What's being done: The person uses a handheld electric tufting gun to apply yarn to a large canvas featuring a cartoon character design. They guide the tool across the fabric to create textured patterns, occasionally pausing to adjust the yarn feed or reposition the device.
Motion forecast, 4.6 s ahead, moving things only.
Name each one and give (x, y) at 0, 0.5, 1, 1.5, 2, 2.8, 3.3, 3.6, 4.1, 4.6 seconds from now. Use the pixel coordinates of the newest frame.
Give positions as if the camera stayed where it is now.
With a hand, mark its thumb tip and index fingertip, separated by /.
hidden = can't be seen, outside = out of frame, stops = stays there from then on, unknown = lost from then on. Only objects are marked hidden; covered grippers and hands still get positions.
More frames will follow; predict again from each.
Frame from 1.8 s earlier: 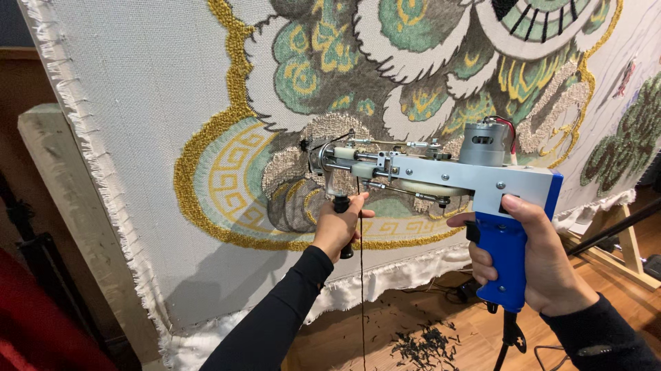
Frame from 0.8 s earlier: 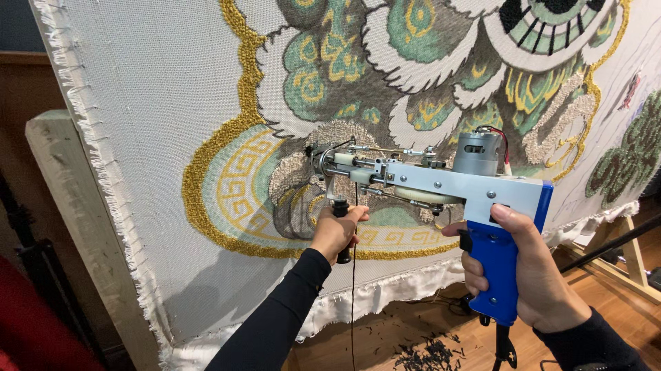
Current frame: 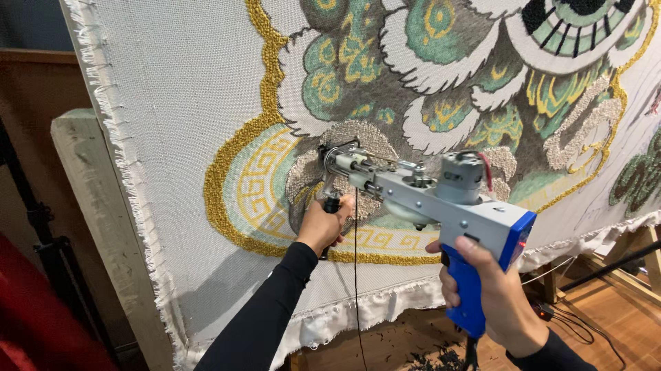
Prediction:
blue and silver tufting gun: (442, 211) (444, 203) (446, 201) (446, 201) (494, 201) (530, 203) (500, 206) (498, 204) (490, 201) (499, 204)
left hand: (353, 201)/(345, 214) (352, 194)/(350, 199) (352, 193)/(348, 210) (352, 191)/(353, 195) (383, 204)/(382, 197) (403, 199)/(407, 201) (388, 217)/(392, 225) (387, 217)/(389, 224) (383, 213)/(383, 225) (388, 210)/(388, 220)
right hand: (461, 241)/(435, 249) (467, 229)/(432, 254) (467, 225)/(434, 254) (470, 226)/(431, 251) (545, 230)/(480, 243) (592, 237)/(505, 245) (550, 233)/(485, 249) (548, 229)/(479, 247) (534, 228)/(474, 245) (547, 233)/(478, 248)

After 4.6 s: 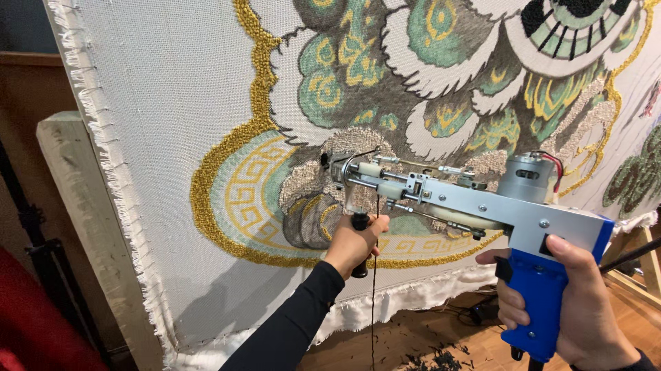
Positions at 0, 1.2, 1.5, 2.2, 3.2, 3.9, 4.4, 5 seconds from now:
blue and silver tufting gun: (503, 211) (544, 228) (521, 232) (493, 214) (493, 212) (481, 202) (452, 203) (458, 201)
left hand: (387, 217)/(387, 227) (315, 153)/(306, 152) (324, 156)/(308, 152) (319, 161)/(309, 147) (318, 161)/(309, 147) (323, 172)/(316, 159) (370, 207)/(362, 217) (356, 218)/(354, 218)
right hand: (554, 243)/(481, 258) (608, 276)/(519, 278) (583, 272)/(503, 279) (540, 246)/(475, 258) (538, 243)/(475, 257) (522, 229)/(472, 245) (486, 235)/(464, 231) (489, 230)/(445, 249)

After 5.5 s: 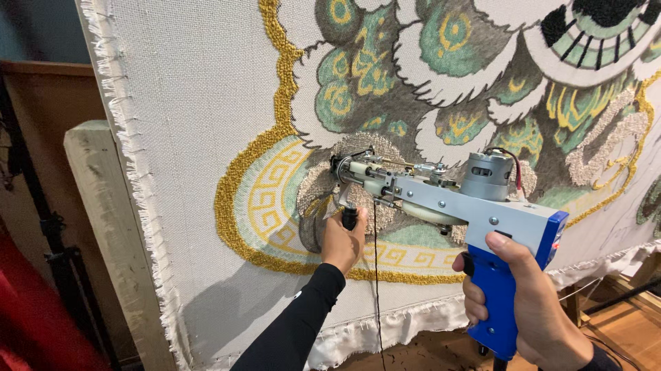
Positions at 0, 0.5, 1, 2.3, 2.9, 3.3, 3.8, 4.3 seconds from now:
blue and silver tufting gun: (467, 210) (470, 205) (473, 203) (503, 199) (557, 213) (554, 222) (524, 222) (530, 224)
left hand: (366, 211)/(360, 220) (365, 204)/(361, 212) (365, 201)/(361, 209) (392, 209)/(388, 203) (419, 218)/(420, 219) (417, 227)/(418, 225) (406, 237)/(406, 248) (408, 234)/(408, 240)
right hand: (496, 239)/(461, 267) (499, 232)/(461, 262) (502, 233)/(461, 260) (549, 228)/(482, 250) (616, 249)/(537, 262) (612, 257)/(533, 271) (576, 254)/(510, 273) (581, 255)/(514, 273)

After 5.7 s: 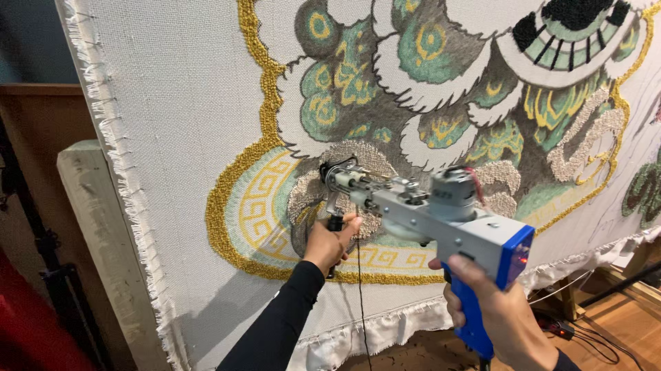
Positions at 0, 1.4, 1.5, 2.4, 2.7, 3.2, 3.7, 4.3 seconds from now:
blue and silver tufting gun: (436, 227) (454, 210) (454, 208) (458, 210) (468, 209) (519, 217) (530, 219) (507, 223)
left hand: (358, 221)/(357, 217) (360, 209)/(364, 207) (362, 208)/(364, 209) (364, 205)/(364, 206) (374, 207)/(368, 200) (404, 219)/(402, 215) (407, 224)/(408, 229) (401, 232)/(397, 229)
right hand: (456, 260)/(442, 270) (476, 232)/(442, 263) (477, 235)/(445, 264) (486, 234)/(453, 255) (498, 236)/(452, 255) (563, 248)/(505, 263) (579, 250)/(509, 264) (550, 250)/(493, 272)

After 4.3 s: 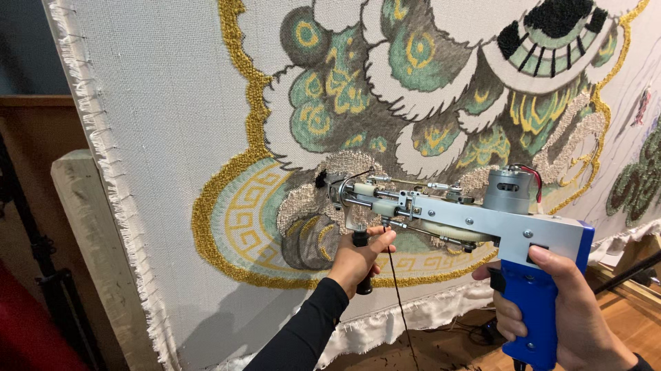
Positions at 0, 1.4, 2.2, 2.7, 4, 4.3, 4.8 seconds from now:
blue and silver tufting gun: (495, 226) (440, 224) (445, 219) (449, 219) (532, 225) (519, 222) (494, 218)
left hand: (392, 234)/(388, 232) (352, 219)/(350, 223) (354, 212)/(350, 216) (356, 211)/(353, 216) (415, 231)/(417, 239) (408, 230)/(411, 232) (397, 229)/(398, 234)
right hand: (537, 252)/(482, 274) (460, 249)/(430, 280) (464, 243)/(431, 266) (469, 241)/(430, 270) (583, 259)/(512, 271) (566, 252)/(503, 270) (536, 244)/(482, 268)

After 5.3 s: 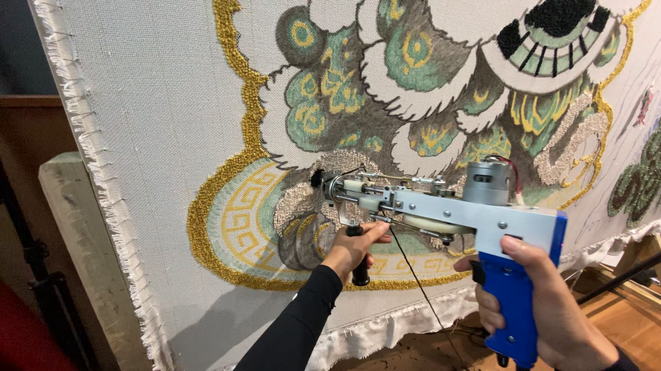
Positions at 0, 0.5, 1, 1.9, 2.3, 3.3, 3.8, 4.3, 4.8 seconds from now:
blue and silver tufting gun: (473, 216) (439, 232) (443, 220) (450, 218) (447, 217) (546, 244) (506, 257) (477, 231) (471, 221)
left hand: (385, 227)/(386, 228) (362, 221)/(364, 220) (364, 214)/(367, 225) (363, 209)/(363, 215) (361, 208)/(363, 219) (408, 240)/(410, 252) (406, 248)/(402, 251) (389, 239)/(382, 245) (377, 236)/(375, 239)
right hand: (511, 244)/(462, 267) (451, 264)/(450, 267) (466, 245)/(444, 270) (472, 242)/(439, 267) (470, 242)/(434, 266) (603, 263)/(514, 285) (398, 189)/(406, 162) (328, 175)/(333, 167) (331, 163)/(334, 158)

